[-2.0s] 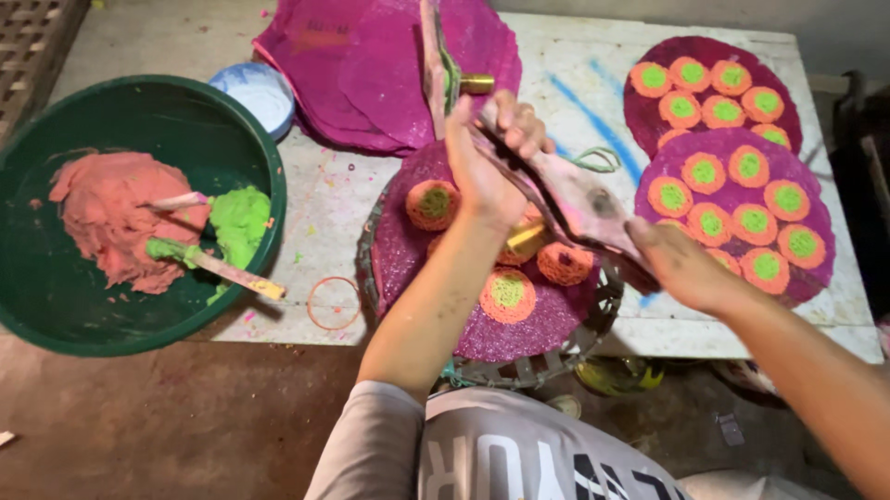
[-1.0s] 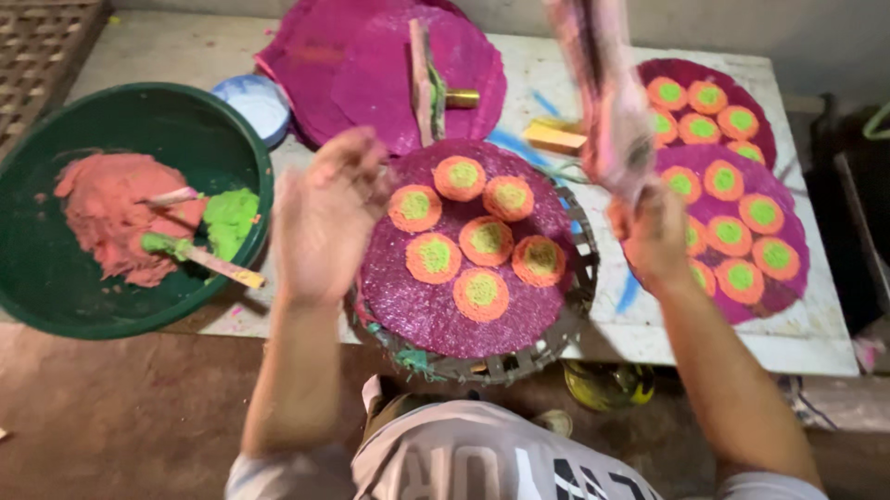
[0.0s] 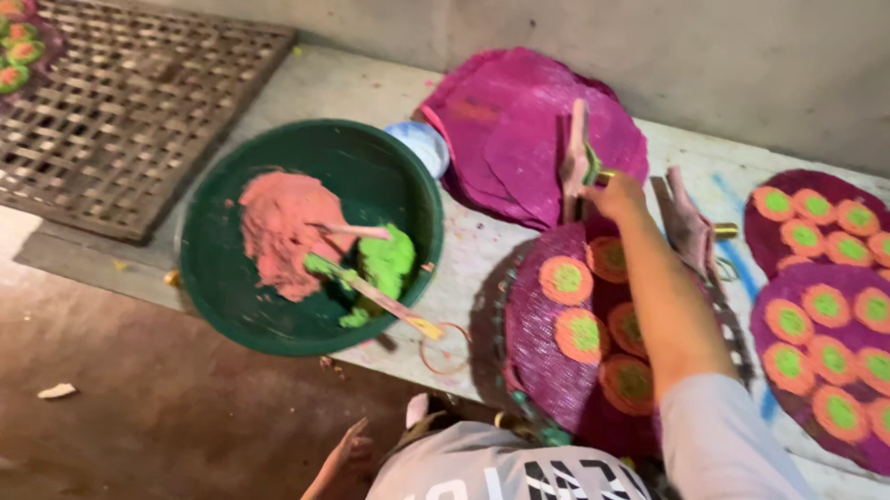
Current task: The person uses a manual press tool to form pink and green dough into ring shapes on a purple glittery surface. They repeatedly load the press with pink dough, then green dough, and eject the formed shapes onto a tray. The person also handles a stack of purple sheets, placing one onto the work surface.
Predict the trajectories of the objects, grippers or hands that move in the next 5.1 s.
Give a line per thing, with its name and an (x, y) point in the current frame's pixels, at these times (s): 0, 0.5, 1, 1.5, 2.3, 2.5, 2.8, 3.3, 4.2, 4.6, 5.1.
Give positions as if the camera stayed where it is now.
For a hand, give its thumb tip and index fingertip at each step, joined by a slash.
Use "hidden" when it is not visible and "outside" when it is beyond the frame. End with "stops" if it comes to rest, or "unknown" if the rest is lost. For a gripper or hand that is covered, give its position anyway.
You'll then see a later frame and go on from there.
green-smeared wooden dough press with brass nozzle: (578, 164) (560, 67) (283, 182) (303, 199) (298, 312) (303, 453) outside (365, 479) (422, 457) (392, 437) (124, 246)
wooden stick with green dough on its tip: (378, 297) (378, 297) (378, 297) (378, 297) (378, 297) (378, 297) (378, 297) (378, 297) (378, 297) (378, 297) (349, 269)
left hand: (377, 425)/(372, 431) (197, 298)/(195, 285) (283, 118)/(305, 143) (306, 129)/(317, 154) (375, 325)/(388, 319) (364, 431)/(388, 430) (364, 490)/(414, 487) (330, 428)/(372, 425) (409, 496)/(442, 456) (396, 477)/(426, 440) (238, 304)/(236, 274)
right hand: (578, 193)/(593, 174) (589, 101)/(586, 129) (419, 216)/(436, 238) (401, 222)/(428, 228) (415, 387)/(464, 339) outside/(447, 411) outside (574, 441)/(588, 426) outside outside (358, 297)/(344, 272)

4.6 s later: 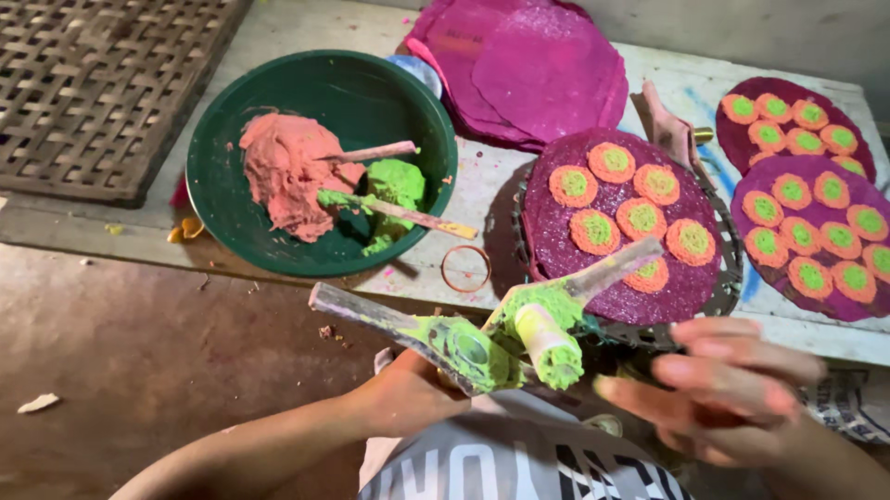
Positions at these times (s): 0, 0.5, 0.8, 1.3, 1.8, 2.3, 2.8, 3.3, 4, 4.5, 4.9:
green-smeared wooden dough press with brass nozzle: (501, 340) (246, 213) (188, 192) (212, 157) (229, 152) (232, 154) (242, 138) (214, 122) (277, 175) (233, 129) (239, 113)
wooden stick with green dough on its tip: (399, 212) (342, 197) (395, 212) (457, 185) (331, 154) stops
wooden stick coated in pink dough: (371, 153) (371, 153) (371, 153) (371, 153) (350, 170) (370, 207) (370, 215) (344, 219) (274, 176) (271, 158) (303, 163)
lump of pink dough: (295, 171) (295, 171) (295, 171) (295, 171) (295, 171) (334, 205) (311, 185) (321, 187) (245, 188) (259, 200) (259, 200)
left hand: (477, 398)/(496, 361) (276, 260)/(265, 231) (216, 227)/(186, 186) (234, 172)/(218, 139) (253, 156)/(241, 120) (255, 176)/(231, 144) (265, 173)/(263, 162) (233, 128)/(202, 90) (296, 196)/(294, 155) (247, 143)/(210, 95) (265, 150)/(227, 100)
right hand: (632, 376)/(608, 393) (408, 231)/(389, 208) (452, 233)/(426, 223) (480, 225)/(483, 222) (406, 182)/(393, 165) (397, 231)/(367, 198) (428, 237)/(388, 207) (365, 240)/(339, 209) (308, 192)/(308, 181) (307, 202)/(280, 162) (325, 192)/(326, 166)

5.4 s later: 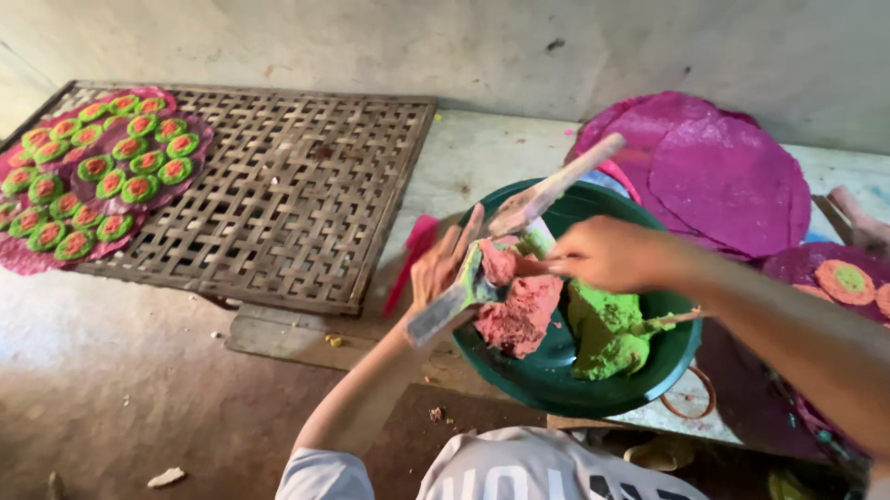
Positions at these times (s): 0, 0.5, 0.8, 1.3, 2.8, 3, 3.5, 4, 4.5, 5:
green-smeared wooden dough press with brass nozzle: (489, 257) (468, 262) (467, 264) (465, 269) (395, 194) (518, 244) outside outside outside outside
thin orange ring mold: (687, 393) (687, 393) (687, 393) (687, 393) (687, 393) (687, 393) (687, 393) (687, 393) (681, 362) (878, 399)
wooden stick coated in pink dough: (549, 264) (553, 284) (569, 286) (563, 289) (506, 305) (508, 267) stops
left hand: (493, 271)/(469, 211) (495, 281)/(479, 245) (487, 279)/(475, 245) (482, 285)/(468, 241) (430, 231)/(415, 206) (514, 302)/(518, 276) (831, 464)/(834, 428) outside (653, 351)/(644, 348) (829, 380)/(817, 366)
right hand: (561, 272)/(540, 266) (598, 305)/(581, 283) (545, 301)/(542, 289) (537, 304)/(521, 288) (533, 339)/(521, 302) (604, 287)/(602, 229) outside outside outside outside

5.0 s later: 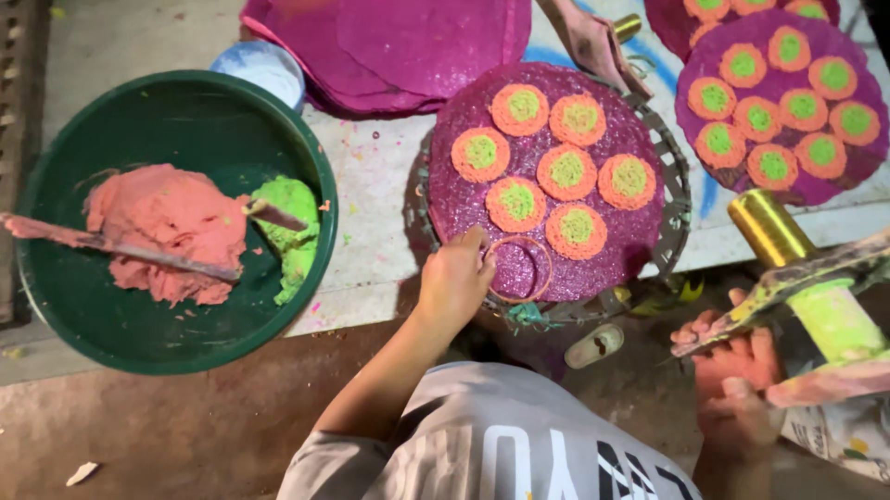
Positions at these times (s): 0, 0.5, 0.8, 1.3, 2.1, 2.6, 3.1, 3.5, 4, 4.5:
green-smeared wooden dough press with brass nozzle: (820, 306) (738, 291) (603, 239) (496, 159) (457, 184) (441, 198) (707, 182) (744, 182) (432, 59) (363, 123)
thin orange ring mold: (517, 269) (527, 271) (517, 264) (497, 249) (497, 249) (497, 249) (496, 247) (459, 249) (380, 288) (374, 288)
left hand: (493, 256)/(483, 244) (512, 257)/(496, 247) (451, 156)/(537, 120) (439, 193)/(455, 139) (411, 164)/(432, 160) (382, 161)/(407, 168) (534, 287)/(470, 211) (498, 281)/(440, 228) (414, 297)/(349, 276) (417, 309)/(347, 277)
right hand: (734, 387)/(736, 304) (676, 389)/(681, 327) (699, 314)/(629, 310) (672, 208)/(647, 265) (616, 202)/(643, 244) (595, 223)/(619, 273) (847, 236)/(714, 243) (855, 256)/(716, 262) (468, 108)/(468, 153) (433, 63)/(444, 54)

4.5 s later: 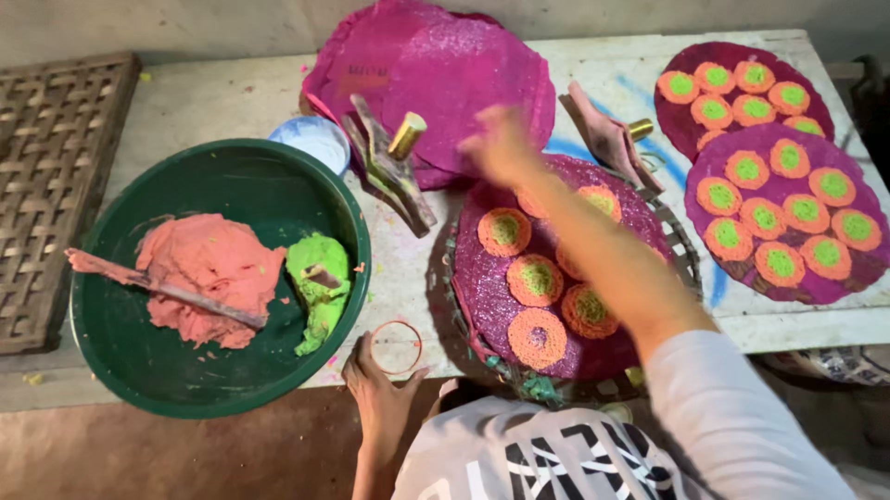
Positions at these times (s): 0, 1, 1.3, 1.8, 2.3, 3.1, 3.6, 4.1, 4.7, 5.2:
pinkish wooden dough press with brass nozzle: (609, 139) (573, 258) (564, 263) (562, 262) (598, 213) (458, 132) (444, 137) stops
round glittery purple sheet with dough rings: (563, 267) (563, 267) (563, 267) (563, 267) (563, 267) (563, 267) (549, 287) (580, 296) (775, 171) (753, 135)
left hand: (427, 372)/(366, 333) (483, 196)/(504, 182) (477, 205)/(491, 231) (504, 214)/(513, 221) (512, 332)/(474, 271) (466, 329)/(465, 306) (459, 288)/(447, 277) (459, 278)/(468, 257) (593, 167)/(598, 131) (599, 151)/(594, 137)
right hand: (472, 150)/(482, 143) (628, 251)/(641, 299) (610, 274)/(612, 279) (613, 273)/(609, 283) (641, 243)/(626, 266) (498, 156)/(499, 137) (656, 284)/(664, 279) (655, 246)/(660, 246) (828, 99)/(826, 103) (762, 79)/(759, 70)

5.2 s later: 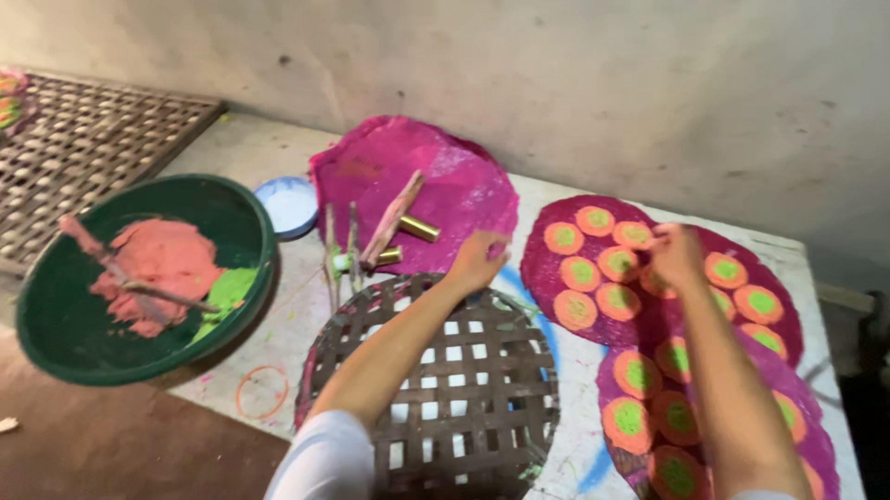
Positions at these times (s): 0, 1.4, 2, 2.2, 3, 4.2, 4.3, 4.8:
green-smeared wooden dough press with brass nozzle: (342, 261) (342, 261) (342, 261) (342, 261) (342, 261) (360, 193) (401, 245) (401, 342)
thin orange ring mold: (263, 393) (263, 393) (263, 393) (263, 393) (263, 393) (239, 367) (256, 350) (316, 346)
round glittery purple sheet with dough rings: (601, 269) (551, 249) stops
bunch of plain round purple sheets: (431, 194) (492, 81) (404, 367) (406, 373) (418, 374) (339, 357) stops
left hand: (505, 255)/(506, 242) (353, 396)/(348, 353) (273, 374)/(301, 358) (285, 391)/(278, 367) (312, 390)/(301, 381) (225, 395)/(223, 386) (233, 383)/(233, 373) (304, 279)/(353, 256)
right hand: (645, 224)/(648, 216) (463, 19)/(479, 19) (475, 376)/(497, 349) (487, 374)/(519, 352) (404, 425)/(421, 363) (325, 271)/(344, 237) (374, 313)/(377, 305) (422, 402)/(399, 414)

